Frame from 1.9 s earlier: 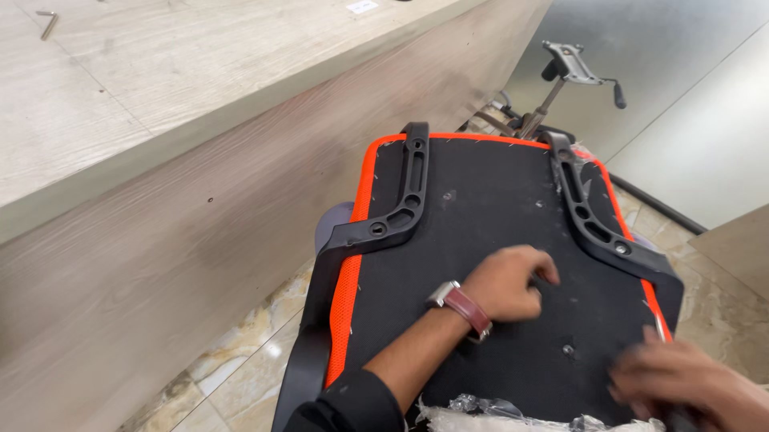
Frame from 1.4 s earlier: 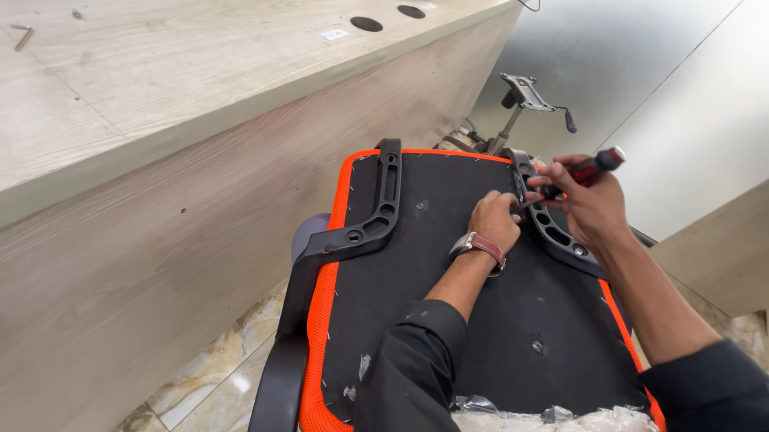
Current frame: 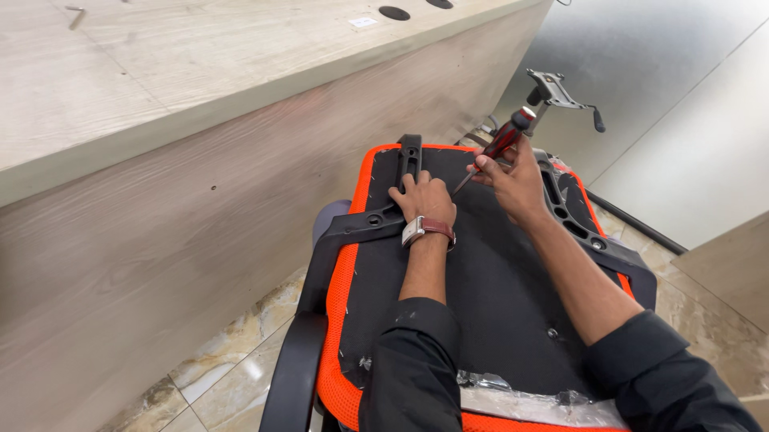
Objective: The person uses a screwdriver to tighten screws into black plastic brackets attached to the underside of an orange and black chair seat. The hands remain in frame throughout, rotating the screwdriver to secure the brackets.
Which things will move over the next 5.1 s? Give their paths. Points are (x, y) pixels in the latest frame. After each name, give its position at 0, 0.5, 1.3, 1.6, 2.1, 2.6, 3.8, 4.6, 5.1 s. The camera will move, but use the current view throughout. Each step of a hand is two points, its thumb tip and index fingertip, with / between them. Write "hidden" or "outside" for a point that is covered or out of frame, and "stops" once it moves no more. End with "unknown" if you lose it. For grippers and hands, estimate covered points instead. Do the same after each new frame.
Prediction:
red and black screwdriver: (497, 145) (501, 144) (484, 139) (481, 136) (484, 141) (480, 144) (486, 140) (473, 139) (481, 142)
right hand: (484, 159)/(501, 131) (485, 154)/(499, 137) (465, 153)/(494, 119) (461, 151)/(469, 137) (467, 157)/(467, 144) (461, 160)/(470, 140) (466, 160)/(473, 141) (455, 166)/(463, 142) (459, 166)/(464, 144)

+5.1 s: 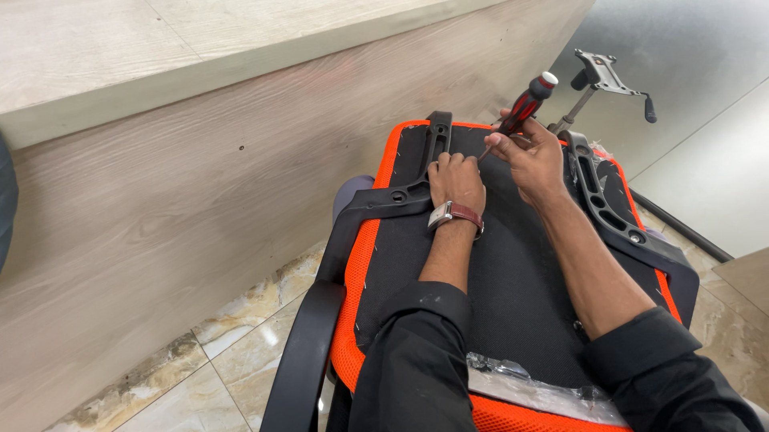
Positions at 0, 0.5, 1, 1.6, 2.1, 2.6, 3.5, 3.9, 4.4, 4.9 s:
red and black screwdriver: (519, 114) (514, 120) (517, 121) (517, 122) (521, 122) (521, 126) (531, 120) (534, 126) (525, 123) (521, 119)
right hand: (493, 138)/(501, 116) (492, 145)/(500, 114) (488, 147)/(500, 121) (490, 146)/(503, 122) (493, 143)/(503, 118) (488, 149)/(497, 125) (507, 143)/(513, 121) (507, 145)/(519, 119) (493, 145)/(508, 120) (499, 144)/(509, 112)

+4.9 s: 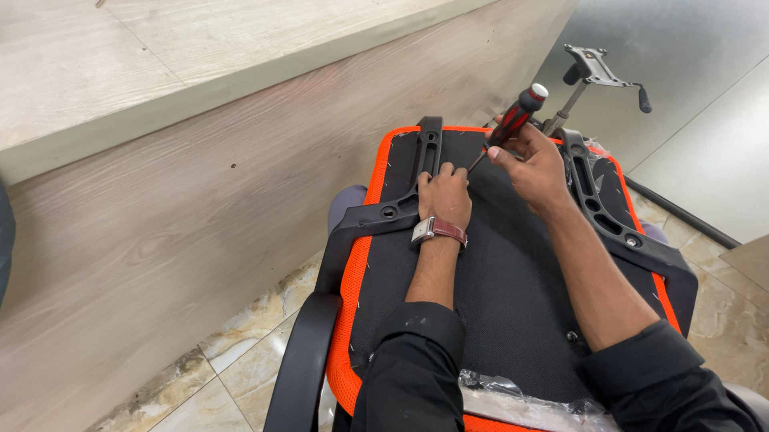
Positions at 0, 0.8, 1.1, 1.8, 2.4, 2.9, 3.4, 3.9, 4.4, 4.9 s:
right hand: (488, 151)/(497, 118) (485, 154)/(497, 121) (484, 151)/(493, 125) (492, 150)/(497, 121) (486, 149)/(494, 122) (486, 150)/(496, 126) (487, 152)/(496, 125) (487, 154)/(489, 134) (491, 151)/(500, 127) (488, 150)/(497, 128)

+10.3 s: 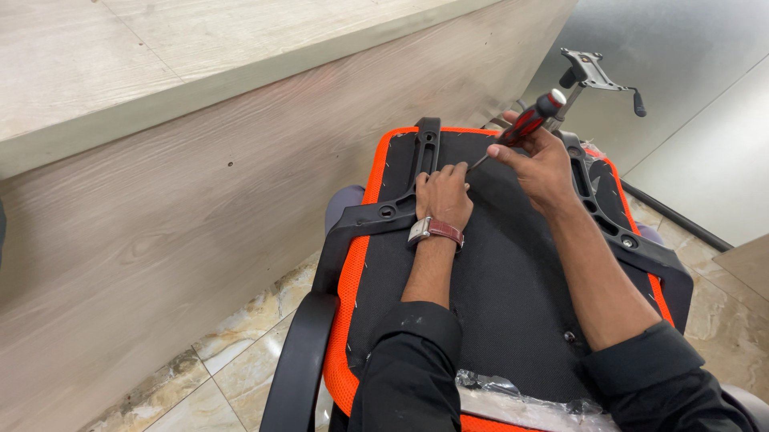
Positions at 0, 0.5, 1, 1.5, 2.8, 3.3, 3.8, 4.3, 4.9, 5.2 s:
right hand: (492, 150)/(504, 117) (491, 148)/(500, 117) (491, 149)/(500, 118) (488, 152)/(497, 119) (484, 154)/(494, 126) (484, 151)/(492, 127) (480, 153)/(489, 136) (489, 150)/(501, 122) (482, 151)/(494, 125) (493, 150)/(502, 116)

